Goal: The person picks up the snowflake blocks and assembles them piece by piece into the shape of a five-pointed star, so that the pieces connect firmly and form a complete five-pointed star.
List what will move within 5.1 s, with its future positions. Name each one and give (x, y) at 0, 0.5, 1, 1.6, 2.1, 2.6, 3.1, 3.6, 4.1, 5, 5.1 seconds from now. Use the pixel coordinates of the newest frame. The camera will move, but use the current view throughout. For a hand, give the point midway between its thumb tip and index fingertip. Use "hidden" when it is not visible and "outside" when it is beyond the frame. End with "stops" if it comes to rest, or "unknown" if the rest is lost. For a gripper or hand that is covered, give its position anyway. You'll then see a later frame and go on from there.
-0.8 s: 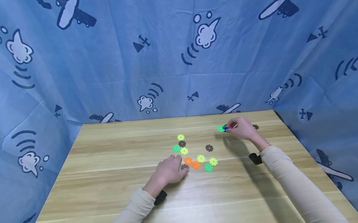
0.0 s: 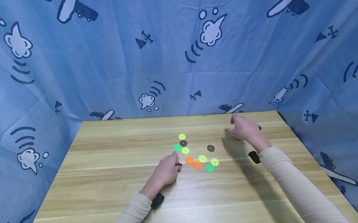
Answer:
brown snowflake block: (179, 165) (173, 149) (173, 143) (175, 144) (176, 142) (178, 142) (178, 145) (180, 147) (183, 149) (178, 145) (178, 144)
yellow snowflake block: (186, 151) (186, 151) (186, 151) (188, 149) (187, 131) (186, 136) (185, 140) (185, 145) (187, 148) (180, 137) (180, 137)
left hand: (186, 166) (184, 151) (184, 146) (187, 147) (187, 142) (189, 144) (190, 148) (192, 152) (192, 153) (190, 150) (189, 149)
right hand: (234, 128) (206, 131) (192, 148) (194, 149) (196, 133) (197, 139) (196, 142) (196, 146) (193, 147) (196, 142) (196, 144)

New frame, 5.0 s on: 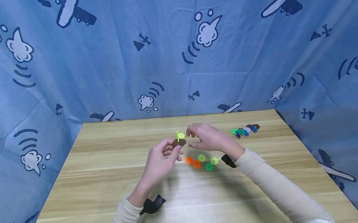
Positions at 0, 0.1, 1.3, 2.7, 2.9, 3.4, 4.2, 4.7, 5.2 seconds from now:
brown snowflake block: (176, 144) (176, 143) (174, 142) (176, 144) (175, 147) (177, 149) (181, 142) (196, 118) (213, 118)
yellow snowflake block: (177, 136) (177, 136) (173, 135) (175, 137) (175, 140) (177, 143) (182, 135) (201, 113) (218, 118)
orange snowflake block: (189, 160) (189, 160) (190, 149) (181, 139) (180, 143) (182, 148) (186, 139) (203, 117) (219, 120)
left hand: (188, 148) (187, 148) (184, 146) (186, 149) (185, 151) (186, 153) (190, 144) (183, 138) (184, 137)
right hand: (195, 141) (194, 143) (194, 151) (190, 138) (191, 141) (191, 146) (195, 137) (210, 119) (225, 121)

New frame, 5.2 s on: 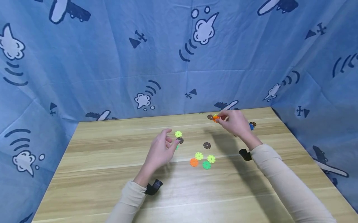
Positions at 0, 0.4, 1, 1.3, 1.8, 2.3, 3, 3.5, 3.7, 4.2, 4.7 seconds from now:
brown snowflake block: (210, 116) (221, 132) (224, 132) stops
yellow snowflake block: (215, 116) (222, 122) (230, 129) stops
orange snowflake block: (216, 118) (226, 132) (228, 133) stops
green snowflake block: (177, 147) (177, 147) (177, 146) (177, 147) (177, 147) (181, 141) (181, 139) (181, 137) (182, 137) (180, 141) (179, 142)
yellow snowflake block: (199, 156) (199, 156) (199, 156) (199, 156) (199, 156) (198, 155) (196, 136) (189, 133) (188, 134) (184, 140) (185, 142)
left hand: (181, 135) (179, 141) (181, 146) (180, 148) (181, 149) (188, 143) (189, 140) (191, 138) (191, 139) (188, 143) (189, 147)
right hand: (222, 119) (232, 132) (235, 131) (228, 122) (210, 136) (204, 155) (202, 137) (198, 134) (196, 136) (193, 141) (193, 143)

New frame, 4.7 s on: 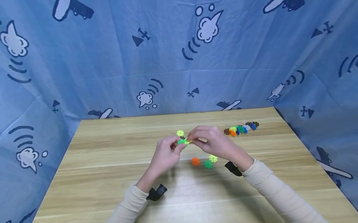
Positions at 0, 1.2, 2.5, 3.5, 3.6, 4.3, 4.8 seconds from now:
green snowflake block: (182, 142) (176, 136) (177, 135) (179, 138) (179, 138) (181, 140) (179, 145)
yellow snowflake block: (187, 142) (181, 130) (180, 129) (184, 132) (184, 132) (186, 135) (184, 141)
green snowflake block: (209, 164) (209, 164) (196, 144) (188, 136) (188, 136) (188, 139) (185, 147)
left hand: (191, 146) (184, 138) (184, 138) (188, 141) (188, 141) (188, 143) (186, 149)
right hand: (195, 142) (212, 159) (205, 145) (198, 137) (197, 137) (197, 141) (195, 147)

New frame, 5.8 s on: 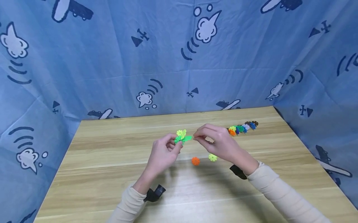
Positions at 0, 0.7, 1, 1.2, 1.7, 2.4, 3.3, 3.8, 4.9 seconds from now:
green snowflake block: (178, 139) (176, 137) (178, 138) (179, 139) (180, 140) (181, 139) (181, 141) (183, 146) (180, 137)
yellow snowflake block: (183, 134) (182, 131) (183, 132) (184, 132) (185, 134) (186, 133) (187, 135) (188, 142) (186, 132)
green snowflake block: (188, 138) (186, 136) (187, 137) (188, 137) (189, 139) (190, 138) (190, 141) (191, 148) (188, 137)
yellow snowflake block: (213, 157) (213, 157) (213, 157) (213, 158) (210, 158) (201, 136) (199, 138) (198, 144) (198, 137)
left hand: (188, 144) (187, 141) (188, 142) (188, 142) (189, 143) (190, 143) (191, 146) (193, 152) (190, 136)
right hand: (201, 140) (212, 148) (216, 158) (218, 160) (216, 157) (209, 136) (206, 137) (205, 144) (205, 136)

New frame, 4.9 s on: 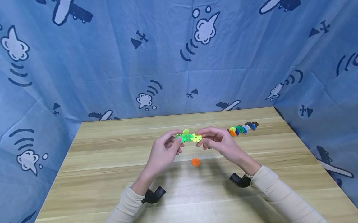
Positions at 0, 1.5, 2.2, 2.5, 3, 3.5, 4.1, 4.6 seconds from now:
brown snowflake block: (227, 131) hidden (227, 131) (221, 130) (213, 118) (205, 118) (200, 129) (201, 130)
yellow snowflake block: (232, 129) hidden hidden hidden (211, 124) (201, 125) (195, 135) (194, 136)
orange snowflake block: (232, 133) hidden hidden (227, 132) (214, 128) (206, 128) (200, 139) (199, 140)
green snowflake block: (180, 138) (169, 135) (169, 137) (169, 137) (171, 137) stops
yellow snowflake block: (186, 133) (171, 143) (171, 145) (170, 145) (173, 146) (175, 144) stops
green snowflake block: (188, 138) (176, 139) (176, 140) (176, 141) (178, 141) (181, 140) (181, 140) (178, 138)
yellow snowflake block: (196, 138) (185, 142) (183, 143) (183, 143) (185, 143) stops
right hand: (205, 137) (215, 133) (238, 133) (232, 132) (218, 124) (208, 124) (202, 133) (201, 135)

